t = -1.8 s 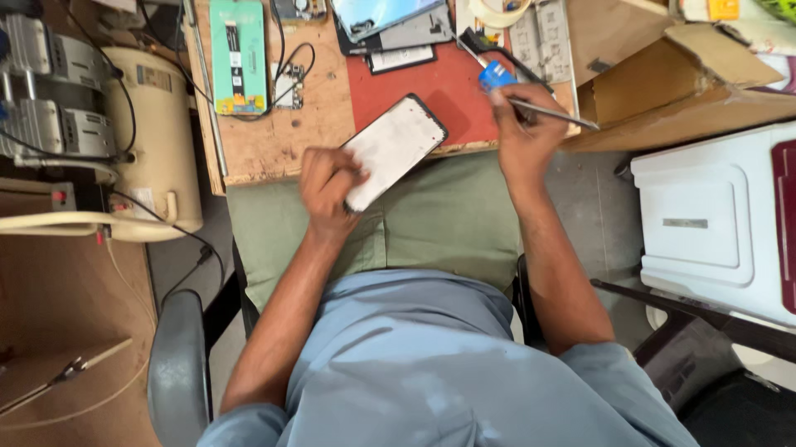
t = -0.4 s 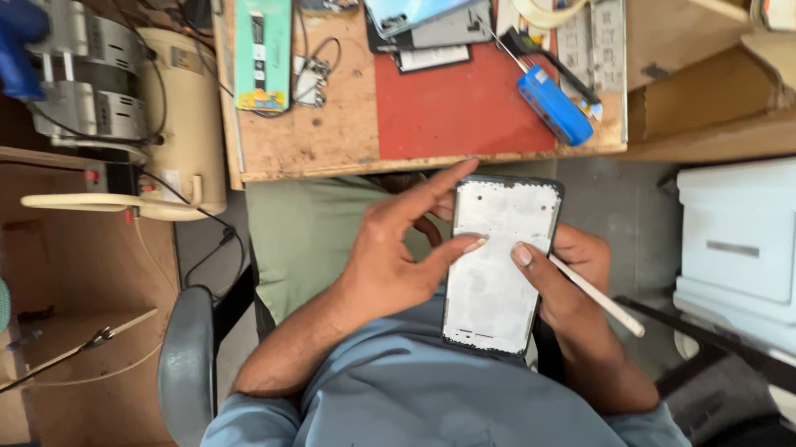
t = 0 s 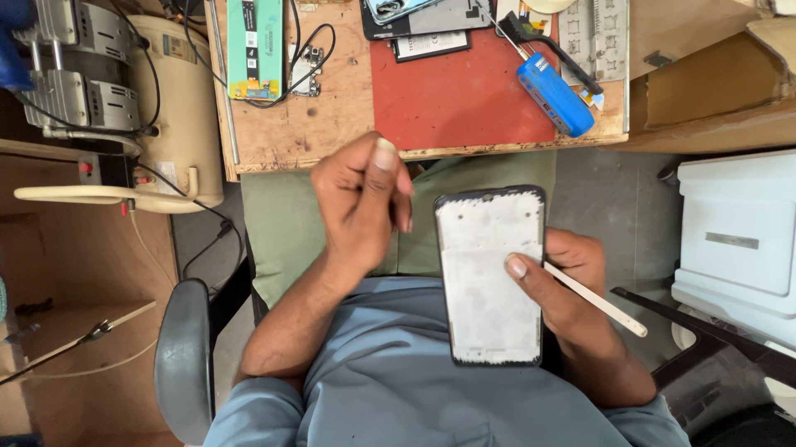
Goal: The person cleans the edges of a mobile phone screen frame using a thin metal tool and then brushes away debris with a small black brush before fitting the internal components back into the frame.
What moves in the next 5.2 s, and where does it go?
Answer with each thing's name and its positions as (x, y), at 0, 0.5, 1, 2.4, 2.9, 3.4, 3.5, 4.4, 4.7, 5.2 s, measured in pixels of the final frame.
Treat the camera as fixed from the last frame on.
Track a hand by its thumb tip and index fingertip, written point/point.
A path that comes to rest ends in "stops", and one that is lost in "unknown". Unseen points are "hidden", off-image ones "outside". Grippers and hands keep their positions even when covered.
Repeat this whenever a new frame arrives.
phone screen frame, silver with black rim: (493, 277) (499, 268) (479, 247) (422, 116) (421, 124) (422, 128) (423, 129) (427, 138) stops
thin metal scraping tool: (585, 292) (587, 299) (532, 299) (468, 101) (436, 107) (440, 111) (441, 111) (442, 114) (438, 108) (442, 115)
left hand: (388, 148)/(401, 189) (429, 193)/(438, 184) (441, 187)/(430, 177) (369, 66)/(423, 38) (366, 70)/(424, 48) (373, 71)/(433, 54) (375, 70)/(434, 55) (386, 78)/(444, 72) (386, 76)/(437, 77) (386, 73)/(445, 77)
right hand: (512, 261)/(495, 246) (517, 256)/(502, 246) (486, 250)/(490, 242) (434, 81)/(435, 71) (406, 92)/(410, 93) (405, 102)/(409, 99) (405, 106)/(409, 103) (403, 111)/(408, 115) (401, 102)/(404, 101) (406, 114)/(408, 111)

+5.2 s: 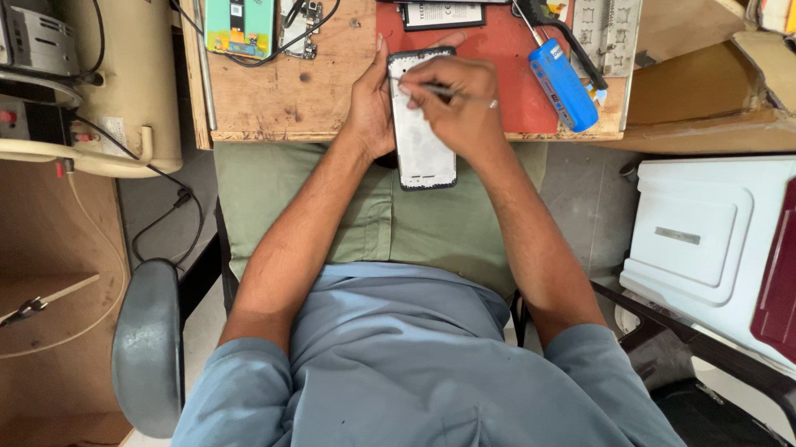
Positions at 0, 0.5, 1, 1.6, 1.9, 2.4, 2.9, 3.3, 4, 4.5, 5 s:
thin metal scraping tool: (445, 92) (481, 84) (442, 86) (440, 96) (432, 104) (437, 105) (425, 120) (435, 114) (459, 101) (451, 106) (459, 103)
left hand: (382, 34)/(449, 47) (365, 33)/(439, 20) (368, 41)/(427, 24) (365, 40)/(429, 22) (365, 42)/(430, 25) (365, 48)/(426, 27) (368, 47)/(433, 27) (368, 50)/(430, 30) stops
right hand: (405, 87)/(408, 83) (430, 85)/(432, 78) (410, 69)/(412, 64) (412, 76)/(411, 69) (406, 84)/(406, 74) (413, 79)/(414, 71) (405, 90)/(406, 80) (416, 83)/(417, 72) (436, 67)/(437, 59) (429, 70)/(432, 63) (434, 68)/(437, 60)

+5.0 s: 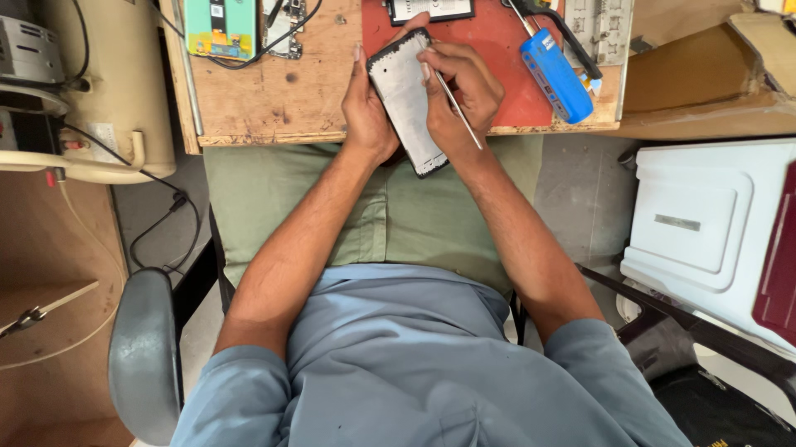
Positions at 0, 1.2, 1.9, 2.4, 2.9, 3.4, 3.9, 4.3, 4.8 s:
thin metal scraping tool: (451, 98) (438, 104) stops
right hand: (425, 63)/(428, 54) (408, 71)/(410, 61) (405, 74)/(407, 65) (404, 73)/(406, 63) (404, 76)/(403, 65) (408, 71)/(404, 59) (410, 69)/(408, 57) stops

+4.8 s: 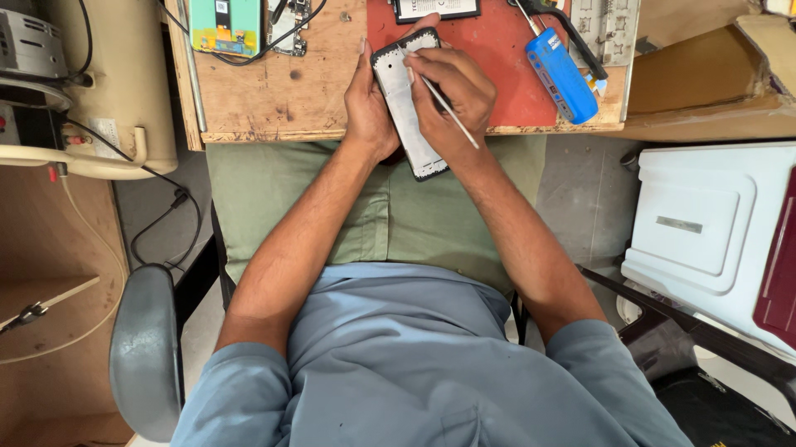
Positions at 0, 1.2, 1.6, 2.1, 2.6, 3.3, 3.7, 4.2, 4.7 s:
phone screen frame, silver with black rim: (417, 104) (416, 104) (416, 104) (417, 103) (419, 102) (409, 89) (462, 276) (450, 82) (438, 86)
thin metal scraping tool: (440, 101) (440, 104) (440, 104) (433, 105) (399, 132) (397, 120) (600, 216) (531, 85) (535, 64)
left hand: (361, 41)/(427, 22) (360, 40)/(427, 25) (360, 43)/(427, 23) (360, 42)/(428, 24) (364, 46)/(425, 23) (341, 30)/(409, 5) (323, 277)/(414, 139) (406, 96)/(395, 37) (412, 111)/(398, 59)
right hand: (417, 68)/(416, 57) (412, 73)/(411, 62) (411, 73)/(410, 62) (405, 77)/(403, 63) (389, 106)/(376, 73) (385, 96)/(382, 63) (555, 197)/(538, 144) (491, 61)/(499, 36) (532, 44)/(488, 27)

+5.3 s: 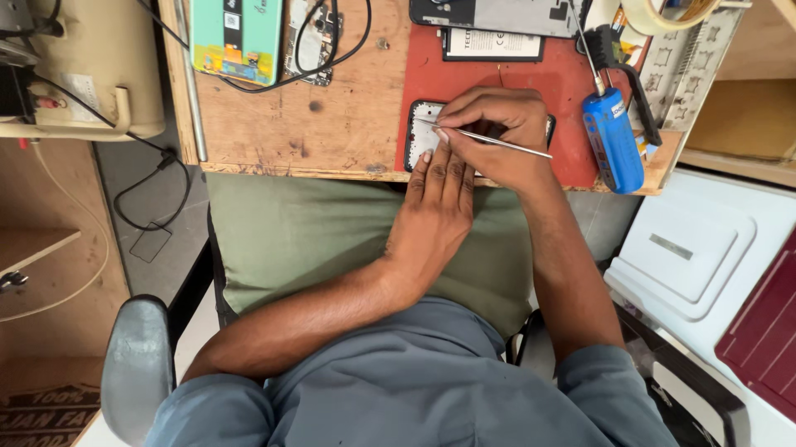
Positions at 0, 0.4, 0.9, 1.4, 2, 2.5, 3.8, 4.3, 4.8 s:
thin metal scraping tool: (485, 138) (485, 139) (486, 139) (485, 138) (473, 157) (474, 160) (549, 228) (562, 228) (549, 233)
left hand: (454, 203)/(462, 157) (456, 203)/(458, 161) (456, 202)/(461, 159) (454, 211)/(460, 165) (447, 234)/(458, 182) (451, 225)/(455, 184) (464, 209)/(464, 214) (473, 225)/(474, 210) (468, 220)/(463, 217)
right hand: (447, 131)/(445, 124) (445, 130)/(443, 123) (442, 127)/(441, 120) (435, 119)/(442, 115) (434, 123)/(439, 118) (446, 121)/(447, 118) (510, 225)/(515, 212) (502, 224)/(517, 211) (502, 226)/(518, 215)

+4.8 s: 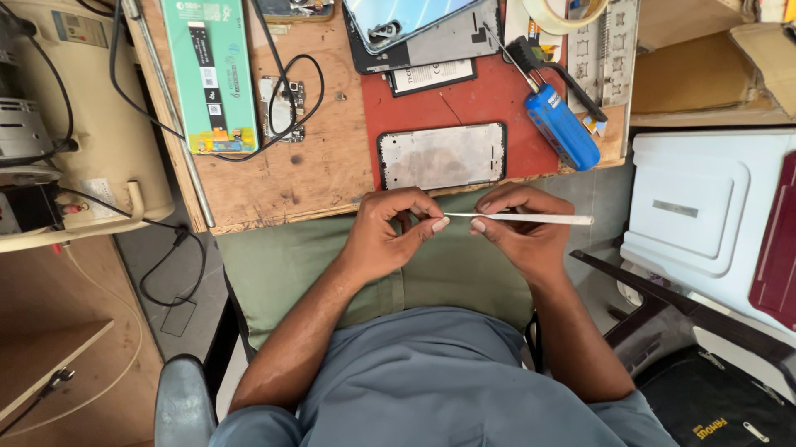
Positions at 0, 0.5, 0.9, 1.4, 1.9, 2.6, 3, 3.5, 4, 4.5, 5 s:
thin metal scraping tool: (516, 217) (516, 233) (514, 204) (447, 143) (443, 145) (442, 150) (437, 161) (448, 165) (470, 173) (453, 182) (442, 184)
left hand: (442, 221)/(437, 220) (445, 217)/(442, 213) (412, 201)/(407, 201) (409, 205)/(369, 124) (402, 202)/(377, 130) (400, 199)/(375, 130) (399, 199)/(373, 132) (403, 198)/(375, 132) (399, 201)/(376, 134) stops
right hand: (475, 221)/(486, 208) (472, 234)/(477, 218) (471, 204)/(491, 192) (401, 137)/(411, 118) (397, 144)/(408, 134) (393, 146)/(401, 143) (395, 142)/(399, 139) (410, 141)/(413, 137) (437, 137)/(439, 137) (433, 150)/(426, 138) (430, 155)/(423, 142)

